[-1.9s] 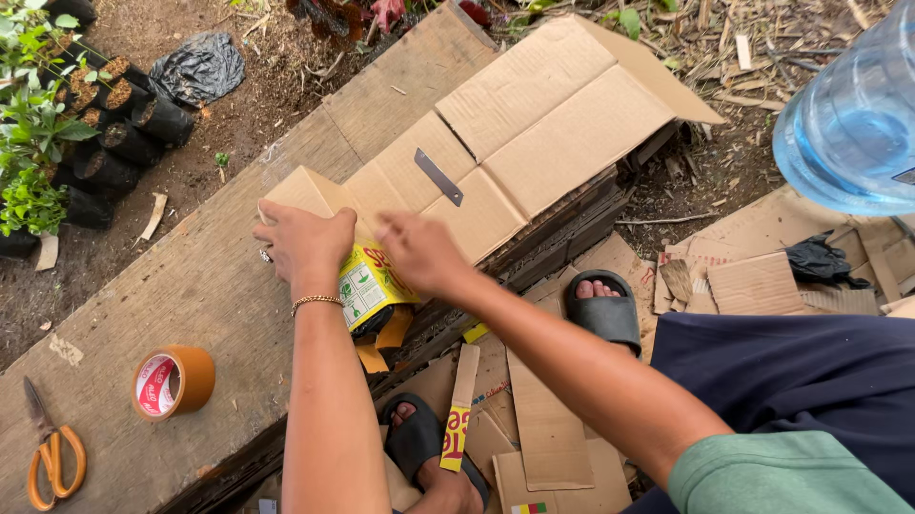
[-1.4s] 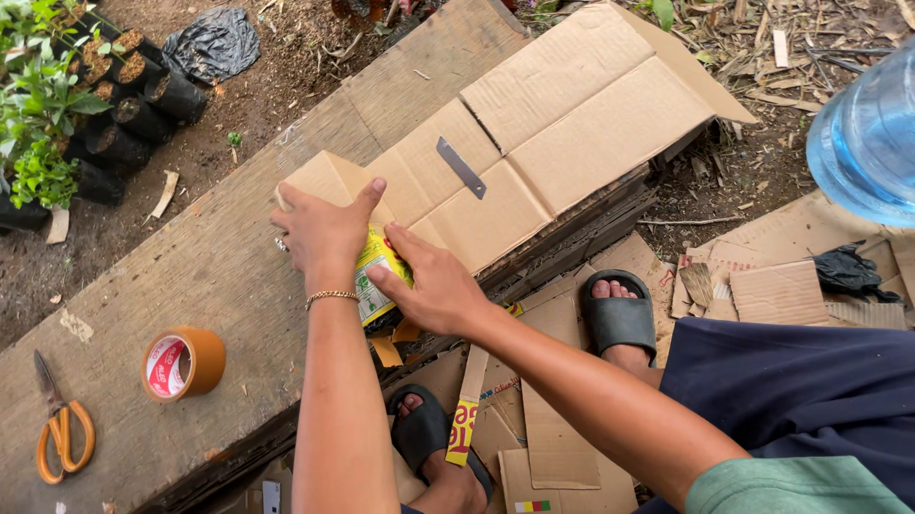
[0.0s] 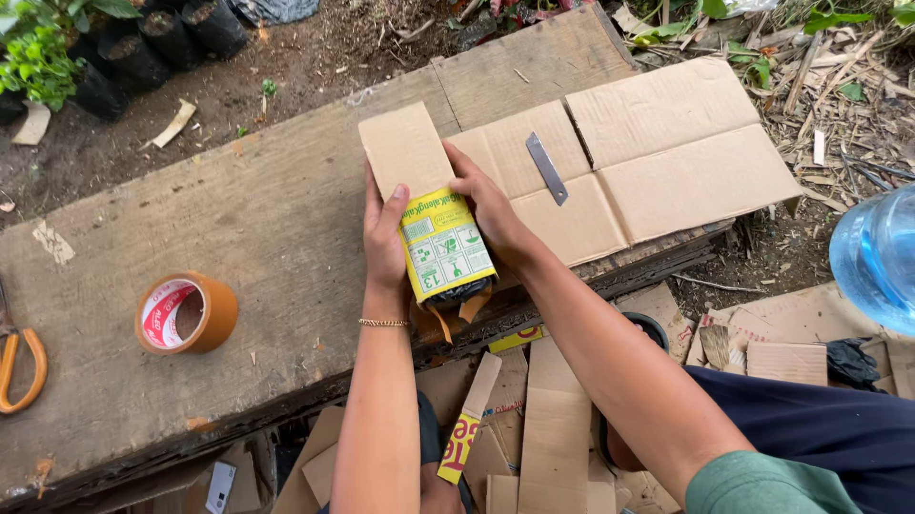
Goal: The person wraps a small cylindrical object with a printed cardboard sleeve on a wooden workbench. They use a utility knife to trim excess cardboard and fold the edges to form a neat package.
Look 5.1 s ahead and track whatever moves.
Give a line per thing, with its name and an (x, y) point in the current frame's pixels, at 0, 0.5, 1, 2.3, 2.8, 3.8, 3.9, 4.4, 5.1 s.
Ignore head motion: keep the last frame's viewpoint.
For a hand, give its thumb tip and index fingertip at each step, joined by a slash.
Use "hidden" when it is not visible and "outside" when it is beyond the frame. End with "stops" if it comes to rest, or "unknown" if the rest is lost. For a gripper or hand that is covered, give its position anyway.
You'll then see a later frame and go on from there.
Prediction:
left hand: (400, 187)/(380, 146) (378, 187)/(373, 158) (425, 228)/(381, 172) (388, 212)/(374, 164) (410, 222)/(373, 165) (387, 213)/(367, 167) (388, 214)/(367, 169) (393, 214)/(367, 169) (387, 193)/(393, 184)
right hand: (451, 180)/(434, 139) (445, 176)/(439, 136) (448, 176)/(435, 137) (457, 204)/(449, 157) (457, 205)/(449, 161) (441, 159)/(461, 196) (439, 161)/(463, 202) (443, 175)/(474, 205) (459, 177)/(462, 212)

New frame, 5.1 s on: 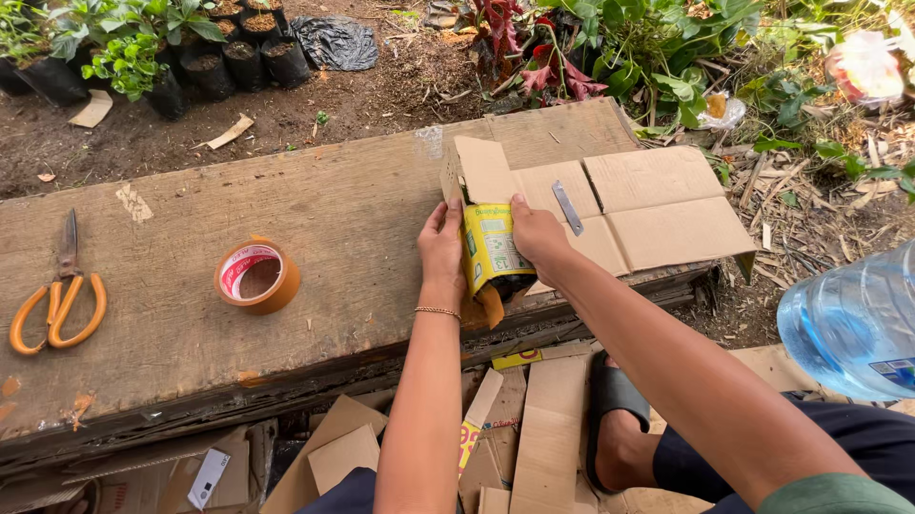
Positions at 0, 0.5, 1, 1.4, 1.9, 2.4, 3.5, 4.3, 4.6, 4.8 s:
package in yellow printed cardboard sleeve: (488, 217) (490, 211) (505, 215) (507, 213) (512, 217) (510, 216) (508, 219) (470, 199) (472, 190) (479, 202)
flat brown cardboard sheet: (629, 211) (629, 211) (629, 211) (629, 211) (629, 211) (629, 211) (629, 211) (593, 192) (601, 185) (603, 194)
left hand: (454, 202)/(452, 201) (476, 213)/(482, 198) (526, 220)/(502, 194) (531, 223)/(511, 196) (533, 224)/(508, 193) (533, 226)/(504, 193) (473, 230)/(469, 199) (487, 217)/(436, 177) (494, 217)/(438, 159) (496, 216)/(501, 158)
right hand: (517, 196)/(508, 228) (526, 204)/(507, 231) (541, 222)/(557, 226) (537, 237)/(557, 231) (539, 235)/(557, 220) (536, 210)/(531, 186) (529, 220)/(524, 187) (493, 195)/(488, 165) (494, 192)/(488, 163) (493, 199)/(484, 170)

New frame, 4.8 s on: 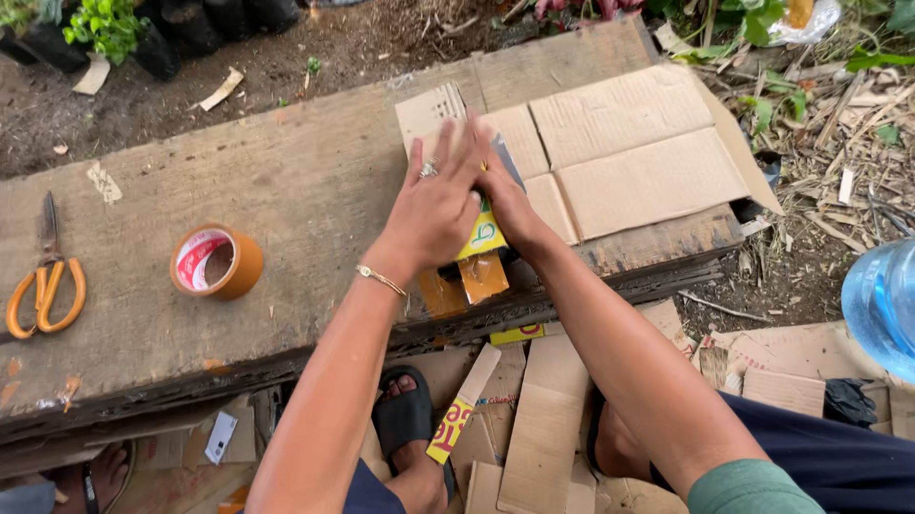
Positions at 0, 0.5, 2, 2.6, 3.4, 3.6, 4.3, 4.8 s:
package in yellow printed cardboard sleeve: (455, 174) (455, 173) (461, 170) (470, 159) (456, 172) (458, 166) (452, 170) (464, 165)
metal utility knife blade: (508, 160) (508, 160) (535, 118) (477, 112) hidden hidden (557, 227) (484, 121)
left hand: (472, 194)/(472, 119) (483, 189)/(492, 137) (500, 210)/(487, 163) (504, 205)/(495, 144) (500, 202)/(483, 150) (500, 201)/(482, 151) (496, 197)/(476, 147) (501, 203)/(487, 149)
right hand: (475, 168)/(467, 129) (513, 148)/(481, 133) (538, 149)/(551, 135) (484, 135)/(483, 112) (502, 184)/(496, 179) (511, 210)/(505, 209) (575, 238)/(562, 225) (492, 133)/(488, 120)

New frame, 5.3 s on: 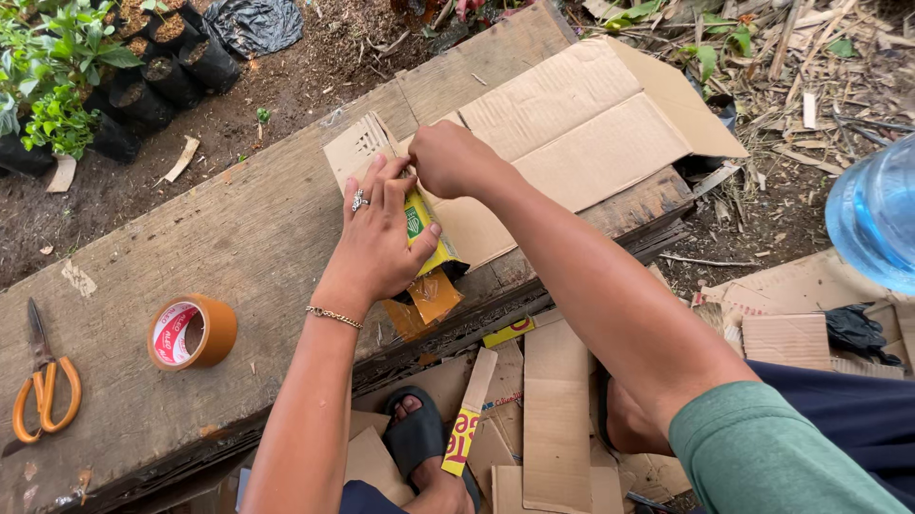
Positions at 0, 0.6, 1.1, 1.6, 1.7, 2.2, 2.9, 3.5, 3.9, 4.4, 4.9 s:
package in yellow printed cardboard sleeve: (390, 197) (396, 198) (393, 200) (386, 204) (383, 208) (380, 212) (384, 206) (385, 208) (388, 196) (397, 204) (391, 203)
metal utility knife blade: (409, 170) (409, 143) (414, 177) (501, 205) (523, 128) (512, 176) stops
left hand: (434, 227)/(411, 180) (436, 231)/(411, 185) (438, 229)/(412, 183) (436, 230)/(408, 187) (435, 231)/(406, 190) (433, 237)/(404, 192) (366, 226)/(340, 191) (385, 232)/(339, 194) (390, 219)/(342, 188) (353, 214)/(365, 204) (344, 221)/(371, 206)
right hand: (425, 167)/(428, 171) (416, 166)/(407, 145) (438, 177)/(441, 183) (532, 204)/(521, 201) (545, 158)/(540, 139) (449, 154)/(425, 145) (416, 189)/(408, 163) (411, 194)/(422, 201) (395, 169)/(437, 191) (404, 163)/(438, 186) (429, 154)/(434, 186)

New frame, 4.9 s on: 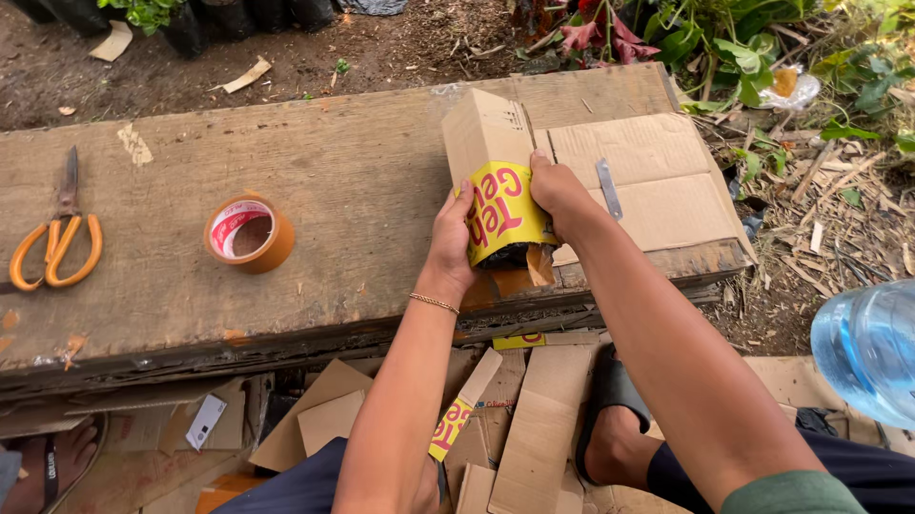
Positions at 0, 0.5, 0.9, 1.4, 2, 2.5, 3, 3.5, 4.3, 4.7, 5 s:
package in yellow printed cardboard sleeve: (497, 180) (508, 172) (515, 185) (526, 189) (523, 190) (547, 185) (564, 205) (519, 193) (479, 200) (468, 199) (460, 197)
flat brown cardboard sheet: (643, 183) (643, 183) (643, 183) (643, 183) (643, 183) (643, 183) (664, 206) (730, 182) (721, 166) (675, 177) (682, 172)
metal utility knife blade: (608, 188) (608, 188) (608, 188) (608, 188) (608, 188) (608, 188) (608, 188) (608, 188) (608, 188) (608, 188) (528, 199)
left hand: (467, 179)/(491, 175) (486, 182)/(493, 166) (505, 192)/(509, 175) (529, 192)/(519, 176) (545, 192)/(529, 175) (570, 191)/(535, 171) (597, 198)/(571, 205) (537, 198)/(512, 193) (500, 208)/(479, 197) (488, 207)/(476, 203) (480, 206)/(467, 200)
right hand: (541, 150)/(525, 181) (546, 161)/(517, 184) (550, 169)/(524, 197) (557, 176)/(534, 199) (557, 174)/(554, 206) (591, 168)/(605, 174) (765, 228)/(759, 231) (748, 223)/(754, 223) (735, 213)/(749, 208) (687, 215)/(769, 192) (527, 260)/(538, 215)

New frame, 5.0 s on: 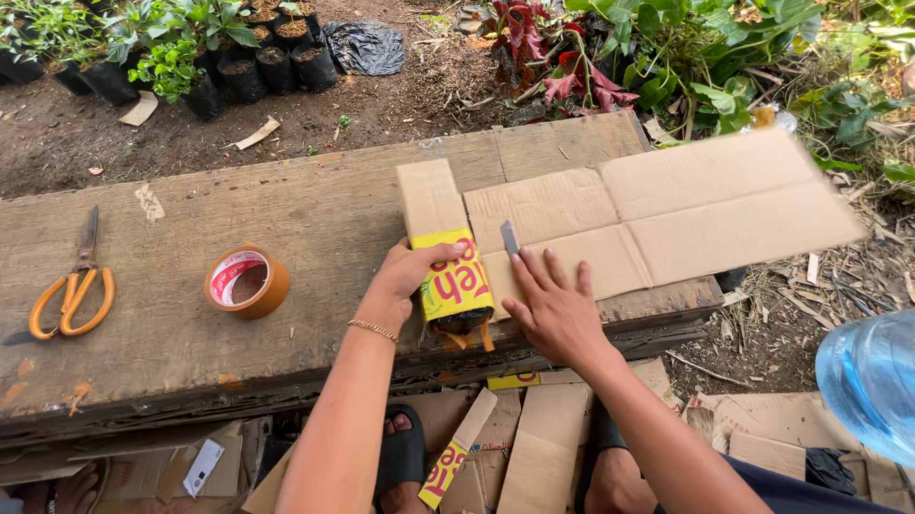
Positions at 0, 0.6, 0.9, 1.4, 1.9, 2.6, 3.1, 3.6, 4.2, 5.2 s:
package in yellow printed cardboard sleeve: (445, 240) (437, 244) (439, 244) (440, 239) (437, 241) (437, 241) (433, 242) (441, 244) (430, 252) (432, 250)
flat brown cardboard sheet: (658, 217) (640, 220) (640, 220) (640, 220) (640, 220) (640, 220) (631, 223) (646, 242) (612, 198) (615, 196)
metal utility knife blade: (510, 241) (583, 232) (554, 237) stops
left hand: (462, 249)/(453, 242) (451, 252)/(439, 244) (457, 250)/(444, 242) (437, 235)/(396, 194) (431, 252)/(401, 203) (427, 254)/(401, 218) (413, 252)/(405, 217) (404, 245)/(401, 221) (384, 241)/(423, 234) (389, 240)/(419, 231)
right hand: (510, 300)/(522, 256) (590, 254)/(600, 237) (499, 224)/(489, 205) (471, 246)/(466, 221) (461, 248)/(460, 221) (432, 229)/(443, 256) (425, 231)/(442, 257) (439, 232)/(426, 261) (434, 237)/(440, 257) (473, 227)/(442, 262)

